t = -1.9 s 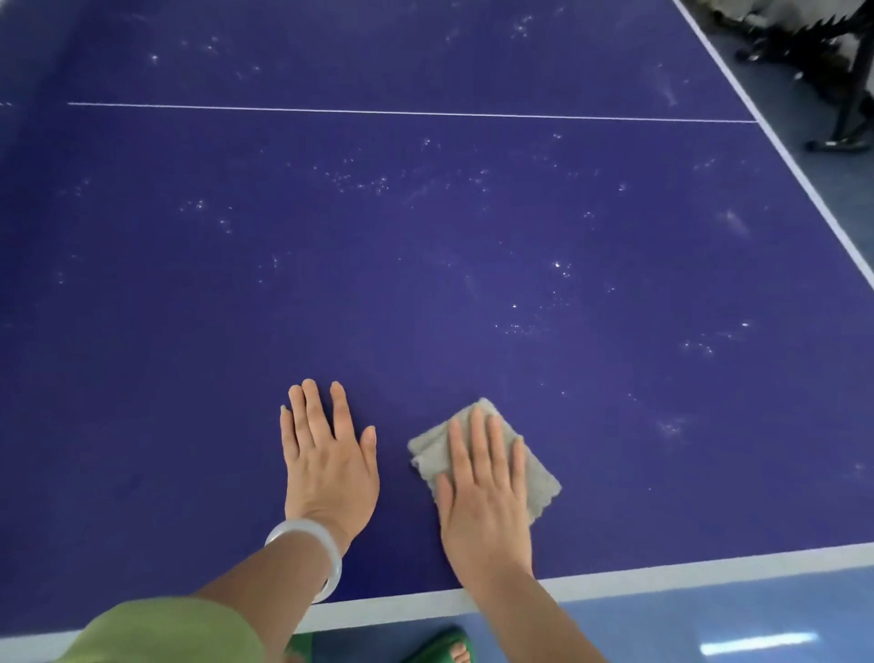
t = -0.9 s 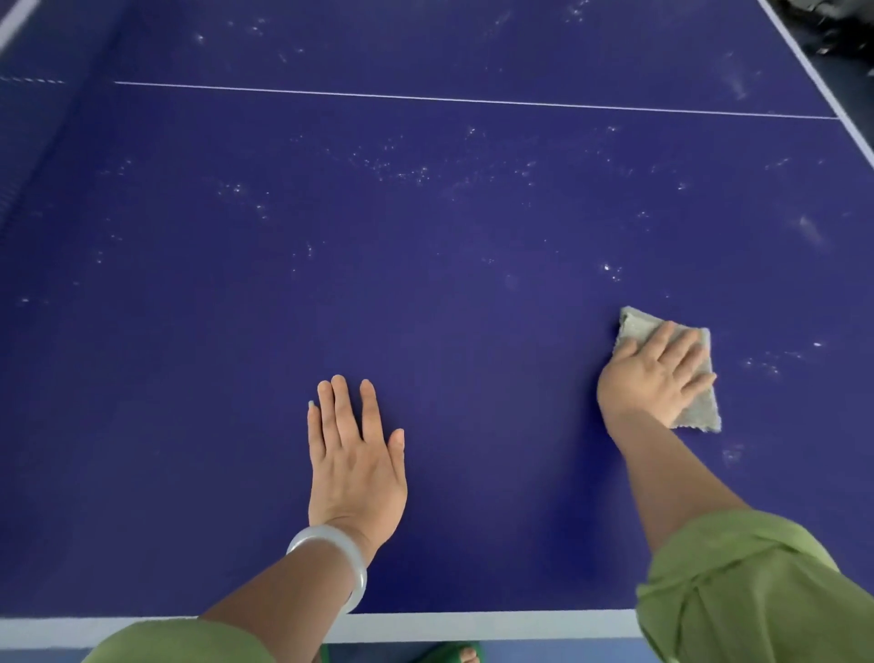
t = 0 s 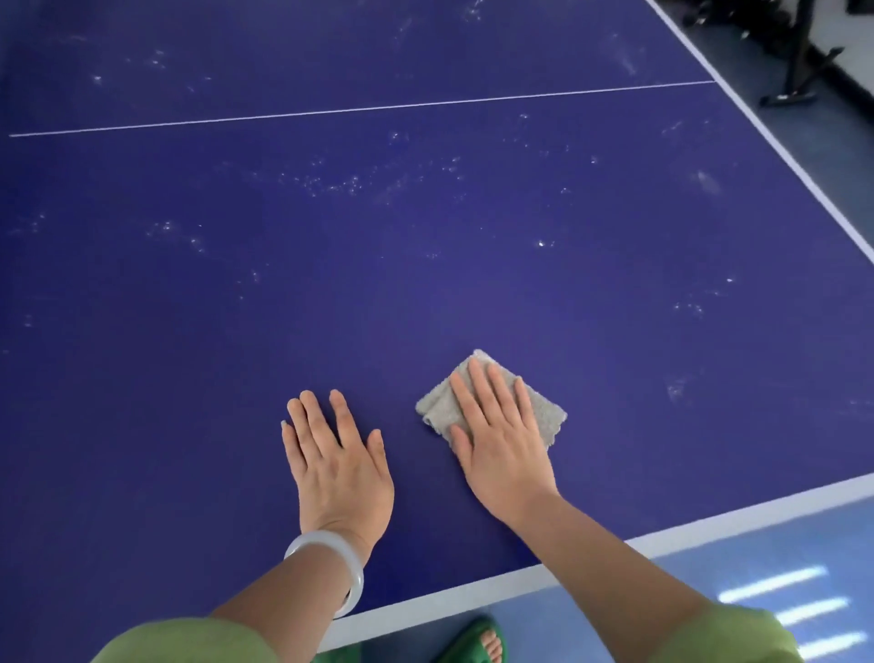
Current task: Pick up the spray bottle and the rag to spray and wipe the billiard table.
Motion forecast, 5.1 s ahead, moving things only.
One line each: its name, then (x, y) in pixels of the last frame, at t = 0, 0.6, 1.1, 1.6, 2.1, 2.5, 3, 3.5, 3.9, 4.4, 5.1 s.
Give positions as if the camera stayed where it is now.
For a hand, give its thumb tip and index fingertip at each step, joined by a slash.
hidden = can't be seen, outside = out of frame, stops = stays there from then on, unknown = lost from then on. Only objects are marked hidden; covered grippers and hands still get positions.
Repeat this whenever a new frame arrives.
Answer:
folded grey rag: (492, 409) (537, 513) (661, 500) (680, 475) (683, 444) (676, 424) (656, 365) (700, 329) (765, 393) (728, 480) (672, 464)
left hand: (368, 433)/(327, 402) (369, 438)/(328, 403) (380, 430)/(361, 392) (555, 391)/(510, 351) stops
right hand: (460, 421)/(465, 374) (503, 520)/(512, 467) (629, 474)/(659, 445) (646, 478)/(649, 429) (653, 449)/(654, 402) (645, 422)/(656, 382) (634, 363)/(635, 327) (679, 317)/(697, 290) (736, 368)/(766, 349) (697, 455)/(725, 428) (639, 466)/(648, 421)

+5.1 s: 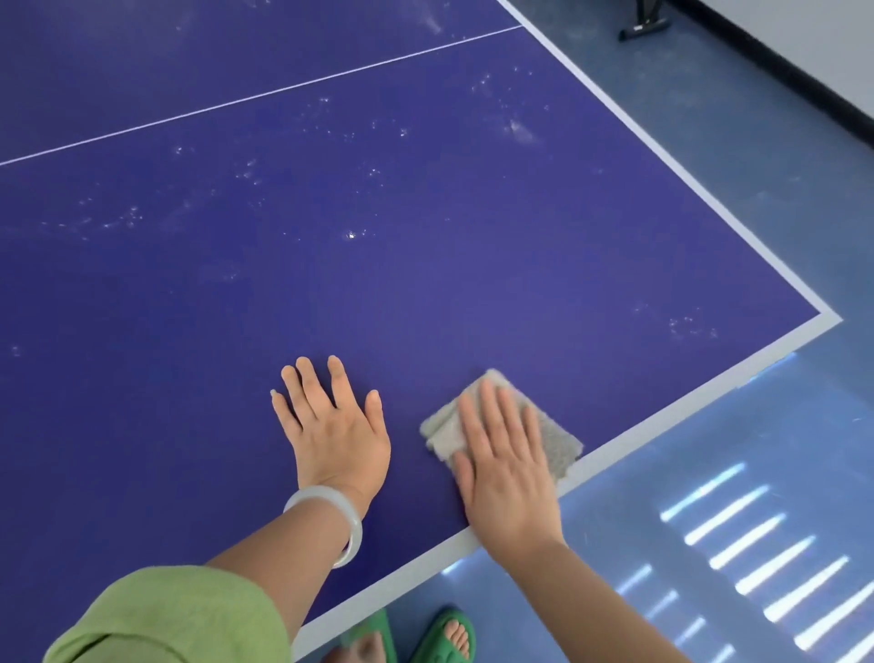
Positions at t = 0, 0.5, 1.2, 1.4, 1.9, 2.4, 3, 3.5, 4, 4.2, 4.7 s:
folded grey rag: (500, 436) (621, 371) (669, 370) (752, 318) (753, 291) (651, 260) (598, 256) (587, 290) (689, 323) (624, 319) (663, 325)
left hand: (368, 395)/(328, 367) (368, 395)/(325, 371) (542, 345)/(504, 320) (548, 338)/(498, 321) (549, 335)/(497, 321) (546, 335)/(495, 323) (544, 334)/(496, 323) (546, 333)/(498, 320) (544, 333)/(497, 319) (541, 332)/(500, 311) (445, 346)/(405, 325)
right hand: (467, 448)/(475, 397) (590, 365)/(603, 330) (639, 380)/(634, 339) (727, 322)/(719, 287) (725, 293)/(717, 263) (636, 272)/(615, 244) (584, 273)/(561, 245) (568, 303)/(557, 266) (657, 317)/(657, 292) (599, 326)/(588, 295) (623, 326)/(624, 294)

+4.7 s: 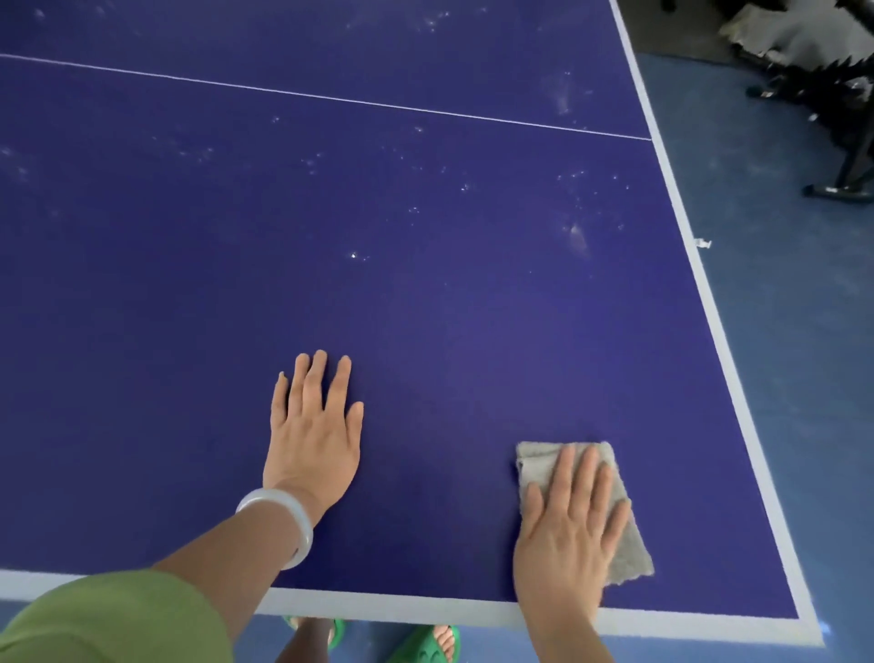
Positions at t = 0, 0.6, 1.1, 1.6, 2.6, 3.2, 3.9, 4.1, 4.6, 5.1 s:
folded grey rag: (583, 513) (538, 419) (602, 397) (594, 357) (691, 386) (635, 285) (651, 199) (640, 166) (589, 194) (582, 231)
left hand: (351, 401)/(337, 361) (352, 402)/(336, 367) (351, 401)/(335, 368) (350, 406)/(334, 370) (528, 319)/(477, 311) stops
right hand: (536, 488)/(570, 454) (501, 404)/(526, 373) (570, 375)/(597, 353) (563, 344)/(585, 314) (663, 384)/(653, 360) (616, 294)/(602, 265) (630, 191)/(637, 172) (618, 153)/(634, 140) (569, 197)/(563, 171) (560, 233)/(554, 208)

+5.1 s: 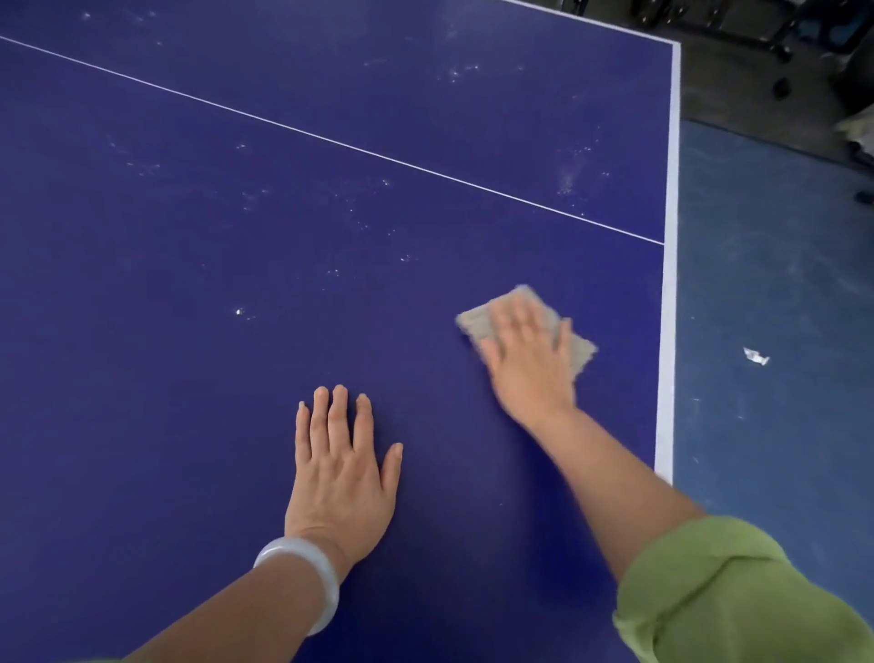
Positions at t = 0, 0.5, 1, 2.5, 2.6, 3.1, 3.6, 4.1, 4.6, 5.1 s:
folded grey rag: (526, 340) (608, 369) (565, 444) (343, 509) (344, 468) (325, 464) (299, 515) (286, 581) (364, 482) (349, 391)
left hand: (392, 443)/(353, 410) (394, 442)/(355, 405) (394, 442)/(356, 402) (184, 415)/(140, 384) (184, 414)/(141, 384) (183, 416)/(144, 385) (183, 415)/(142, 384) (182, 416)/(141, 386) (184, 417)/(144, 387) (176, 416)/(161, 377)
right hand: (494, 338)/(503, 304) (573, 361)/(588, 328) (524, 437)/(541, 393) (294, 526)/(321, 460) (300, 493)/(311, 432) (284, 494)/(290, 435) (246, 541)/(272, 469) (237, 618)/(248, 537) (315, 494)/(343, 436) (308, 388)/(344, 349)

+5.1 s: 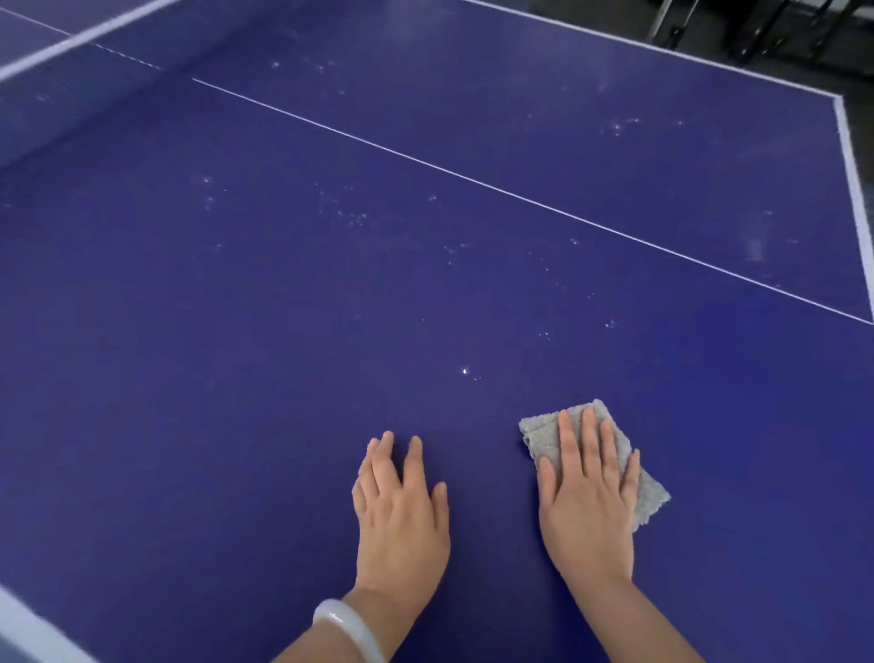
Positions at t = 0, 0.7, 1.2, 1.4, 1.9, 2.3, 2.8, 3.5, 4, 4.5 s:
folded grey rag: (593, 468) (683, 357) (694, 306) (608, 250) (689, 304) (598, 321) (517, 348) (601, 364) (478, 381) (477, 381)
left hand: (436, 479)/(411, 434) (387, 347)/(343, 325) (389, 342)/(344, 327) (388, 343)/(344, 327) (387, 346)/(343, 328) (385, 349)/(341, 325) (383, 346)/(342, 322) (386, 345)/(343, 321) (372, 346)/(350, 317) (251, 302)/(233, 275)
right hand: (553, 461)/(574, 420) (650, 332)/(687, 324) (667, 283)/(700, 278) (585, 235)/(607, 221) (658, 283)/(686, 274) (581, 322)/(584, 288) (495, 353)/(494, 317) (570, 350)/(588, 323) (451, 363)/(485, 336) (455, 364)/(486, 337)

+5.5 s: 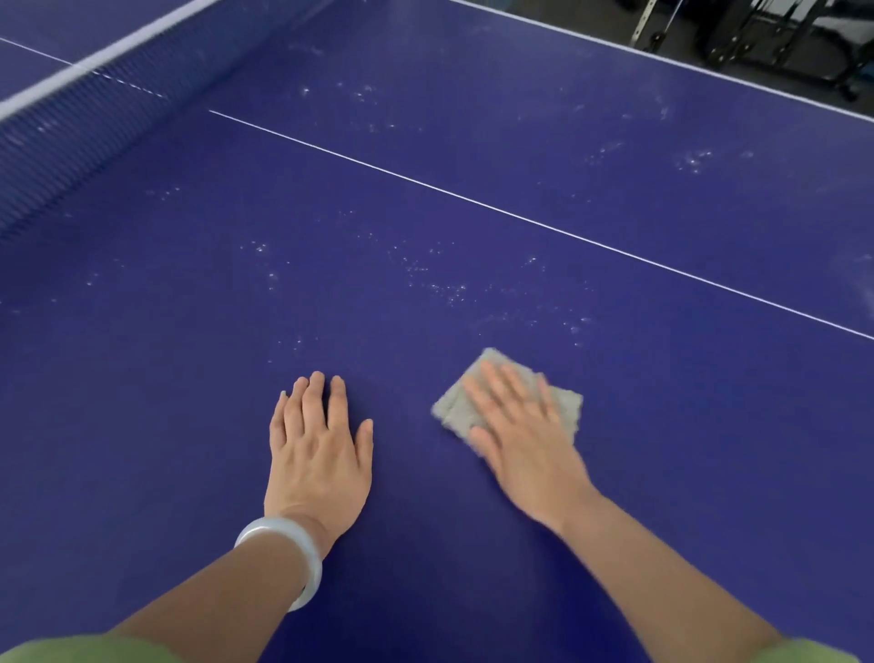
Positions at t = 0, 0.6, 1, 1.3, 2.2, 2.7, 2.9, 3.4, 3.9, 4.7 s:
folded grey rag: (507, 407) (586, 345) (511, 307) (636, 289) (465, 302) (556, 437) (540, 438) (540, 440) (439, 420) (283, 395)
left hand: (359, 420)/(328, 388) (361, 422)/(328, 393) (361, 421)/(328, 395) (361, 423)/(329, 396) (361, 416)/(328, 399) (358, 426)/(332, 398) (358, 425)/(335, 381) (163, 407)/(143, 363) (164, 405)/(147, 359) (157, 405)/(152, 374)
right hand: (487, 423)/(479, 384) (568, 350)/(555, 319) (490, 319)/(483, 284) (608, 272)/(632, 260) (438, 297)/(451, 264) (524, 409)/(566, 384) (509, 411)/(548, 386) (509, 412)/(547, 388) (409, 409)/(436, 371) (237, 394)/(278, 352)

